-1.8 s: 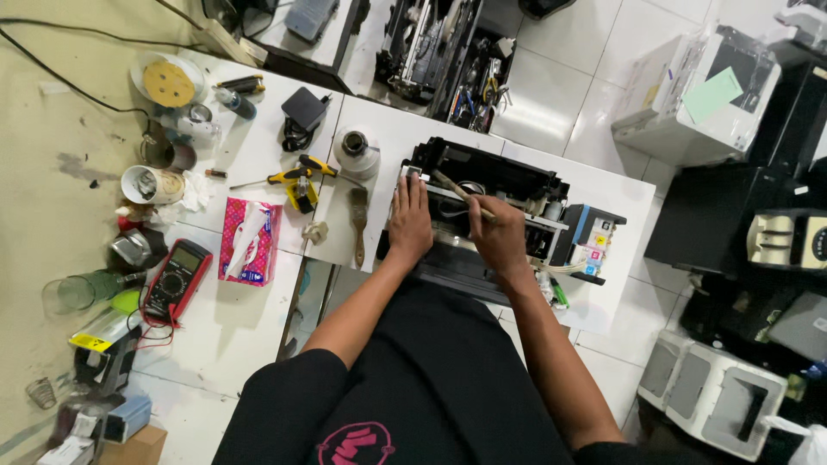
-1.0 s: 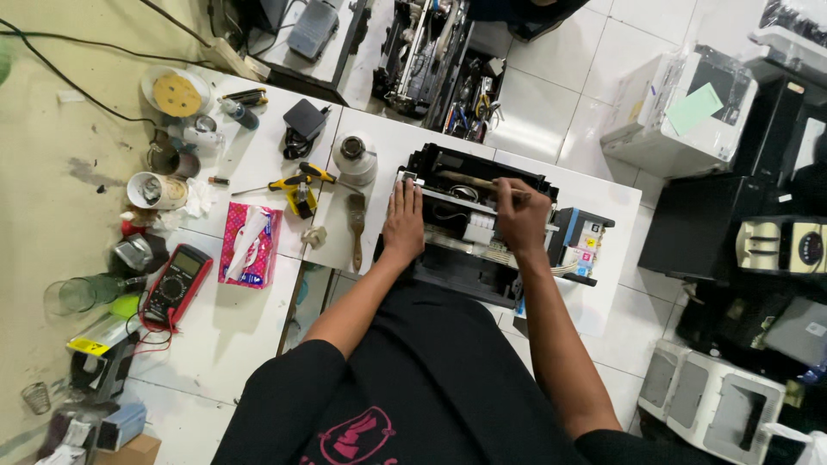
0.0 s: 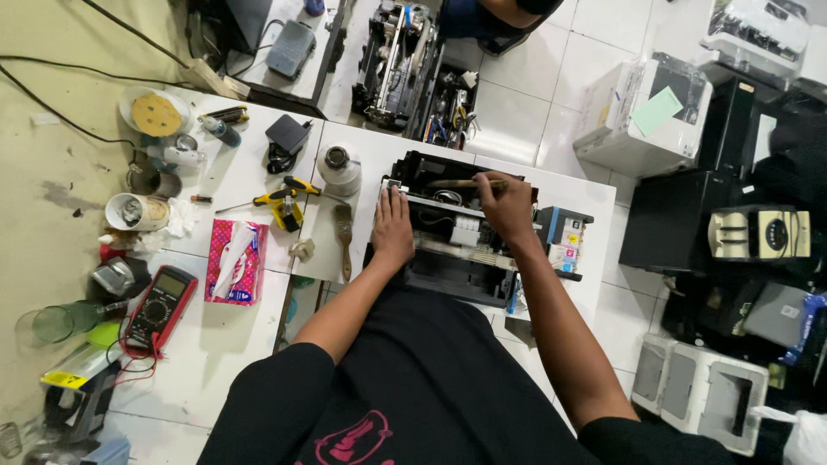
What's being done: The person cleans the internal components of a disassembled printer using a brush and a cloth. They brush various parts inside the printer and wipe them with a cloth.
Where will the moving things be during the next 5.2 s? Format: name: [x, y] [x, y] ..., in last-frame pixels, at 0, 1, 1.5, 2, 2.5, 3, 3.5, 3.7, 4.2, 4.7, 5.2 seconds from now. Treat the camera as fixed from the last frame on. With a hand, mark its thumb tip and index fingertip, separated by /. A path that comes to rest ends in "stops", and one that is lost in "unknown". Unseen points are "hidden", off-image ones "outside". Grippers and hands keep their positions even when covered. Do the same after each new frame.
long wooden-handled brush: [467, 183] [474, 179] [488, 191] [536, 189] [462, 190] [424, 181] [519, 188] [431, 177] [519, 186] [496, 180] [436, 173]
right hand: [476, 174]/[470, 180] [489, 169]/[480, 180] [482, 179]/[478, 193] [553, 172]/[542, 185] [462, 176]/[452, 184] [425, 170]/[418, 180] [517, 176]/[511, 189] [437, 165]/[428, 176] [521, 175]/[510, 187] [507, 170]/[500, 179] [433, 162]/[428, 173]

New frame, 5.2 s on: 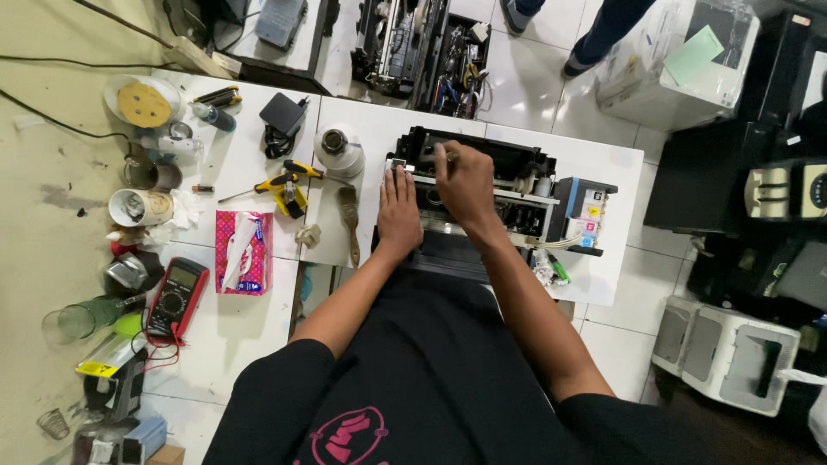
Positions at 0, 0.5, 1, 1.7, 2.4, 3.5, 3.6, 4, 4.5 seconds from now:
long wooden-handled brush: [441, 155] [543, 164] [462, 156] [491, 152] [542, 179] [562, 208] [569, 206] [581, 204] [573, 209]
right hand: [437, 143]/[432, 155] [562, 144]/[551, 157] [465, 147]/[458, 154] [506, 134]/[495, 146] [552, 171]/[544, 176] [570, 204]/[559, 210] [581, 206]/[569, 212] [590, 200]/[577, 209] [589, 206]/[572, 216]

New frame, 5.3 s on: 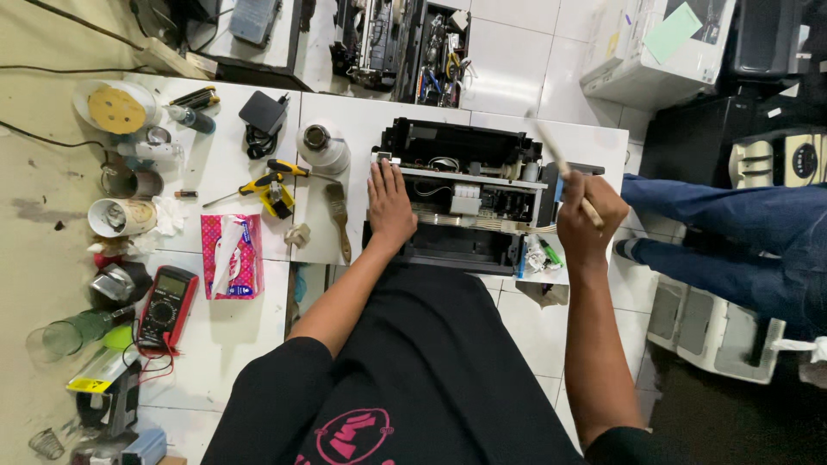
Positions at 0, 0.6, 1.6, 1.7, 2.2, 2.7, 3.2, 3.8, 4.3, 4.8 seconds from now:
long wooden-handled brush: [566, 172] [562, 175] [441, 179] [436, 168] [420, 163] [423, 167] [426, 154] [456, 162] [472, 148] [505, 154]
left hand: [409, 214]/[394, 167] [410, 215]/[394, 168] [411, 216]/[394, 167] [409, 212]/[393, 166] [410, 215]/[393, 166] [408, 213]/[394, 166] [410, 216]/[394, 167] [402, 220]/[394, 181] [390, 206]/[392, 174] [391, 202]/[393, 166]
right hand: [571, 168]/[561, 193] [581, 169]/[563, 199] [452, 176]/[446, 180] [440, 174]/[436, 174] [422, 174]/[418, 177] [421, 161]/[420, 169] [427, 157]/[423, 166] [466, 148]/[457, 169] [490, 124]/[476, 145] [506, 131]/[501, 152]

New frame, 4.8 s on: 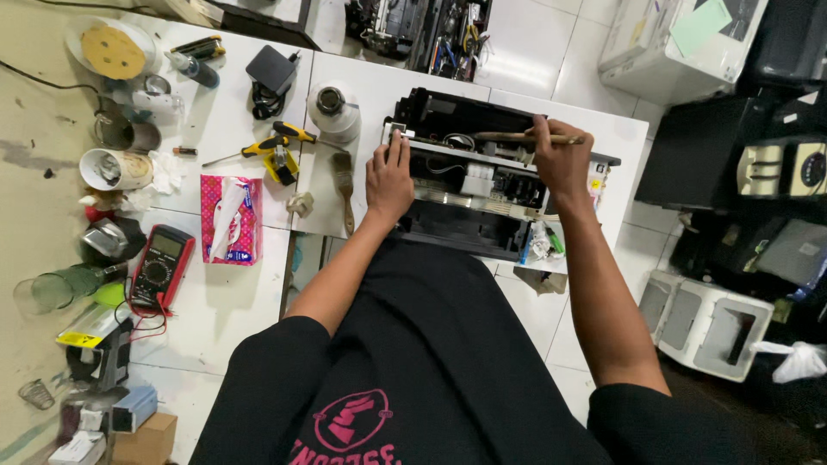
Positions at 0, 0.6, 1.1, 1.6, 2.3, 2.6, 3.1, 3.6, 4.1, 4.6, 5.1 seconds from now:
long wooden-handled brush: [527, 138] [565, 153] [551, 161] [543, 158] [560, 167] [567, 159] [577, 145] [558, 168] [501, 158] [478, 151] [508, 160]
right hand: [532, 114]/[523, 136] [572, 131]/[563, 159] [557, 143]/[548, 166] [550, 134]/[537, 163] [574, 157]/[561, 186] [578, 150]/[568, 181] [590, 142]/[573, 171] [568, 166]/[555, 185] [505, 158]/[496, 171] [479, 152]/[473, 170] [510, 157]/[499, 170]

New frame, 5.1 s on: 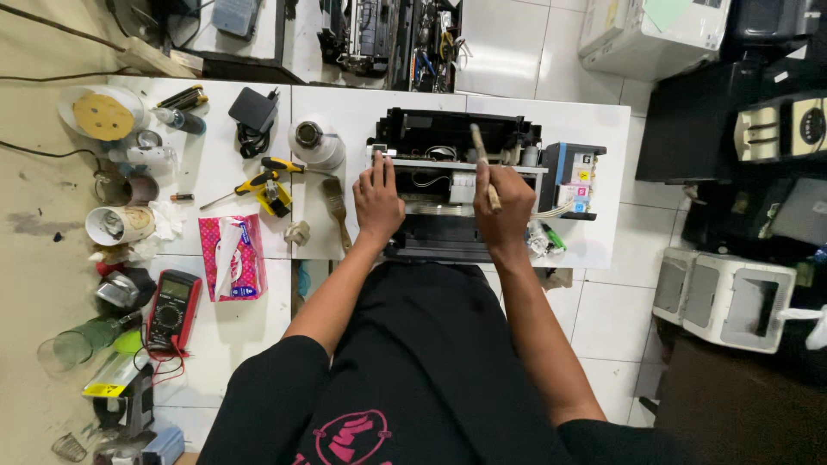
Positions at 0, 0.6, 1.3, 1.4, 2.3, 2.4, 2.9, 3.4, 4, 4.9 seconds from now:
long wooden-handled brush: [485, 167] [527, 163] [492, 150] [482, 149] [482, 144] [506, 139] [452, 138] [434, 127] [510, 125] [480, 125]
left hand: [389, 198]/[389, 159] [395, 199]/[388, 157] [424, 166]/[421, 162] [425, 167]/[422, 164] [397, 201]/[387, 157] stops
right hand: [486, 163]/[478, 178] [531, 166]/[532, 166] [487, 142]/[489, 146] [480, 139]/[480, 143] [476, 141]/[477, 148] [505, 131]/[506, 140] [443, 137]/[447, 145] [427, 121]/[429, 126] [499, 122]/[505, 134] [470, 123]/[473, 127]

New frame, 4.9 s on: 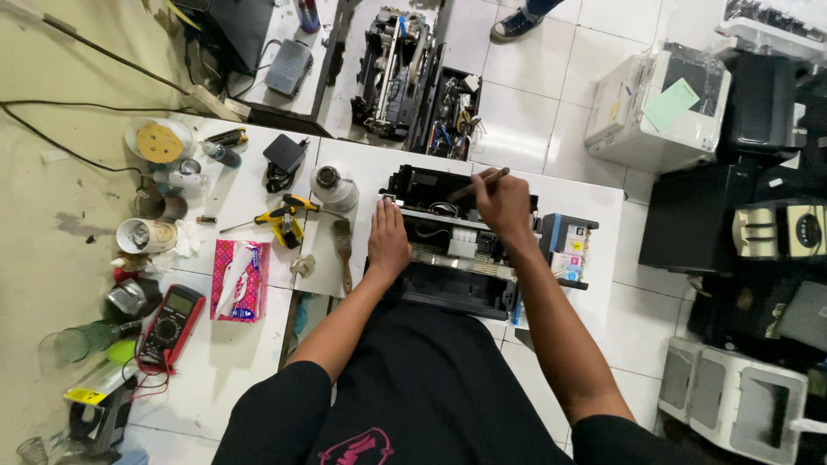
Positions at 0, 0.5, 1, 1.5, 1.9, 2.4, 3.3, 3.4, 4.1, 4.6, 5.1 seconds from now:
long wooden-handled brush: [477, 185] [501, 194] [444, 201] [499, 196] [433, 206] [500, 207] [446, 203] [494, 202] [508, 201] [512, 191] [524, 199]
right hand: [468, 181]/[471, 186] [500, 184]/[499, 189] [443, 201]/[448, 203] [499, 186]/[500, 197] [436, 210]/[439, 207] [509, 201]/[509, 210] [446, 194]/[446, 207] [495, 190]/[491, 204] [509, 181]/[507, 205] [516, 170]/[505, 189] [528, 179]/[519, 194]

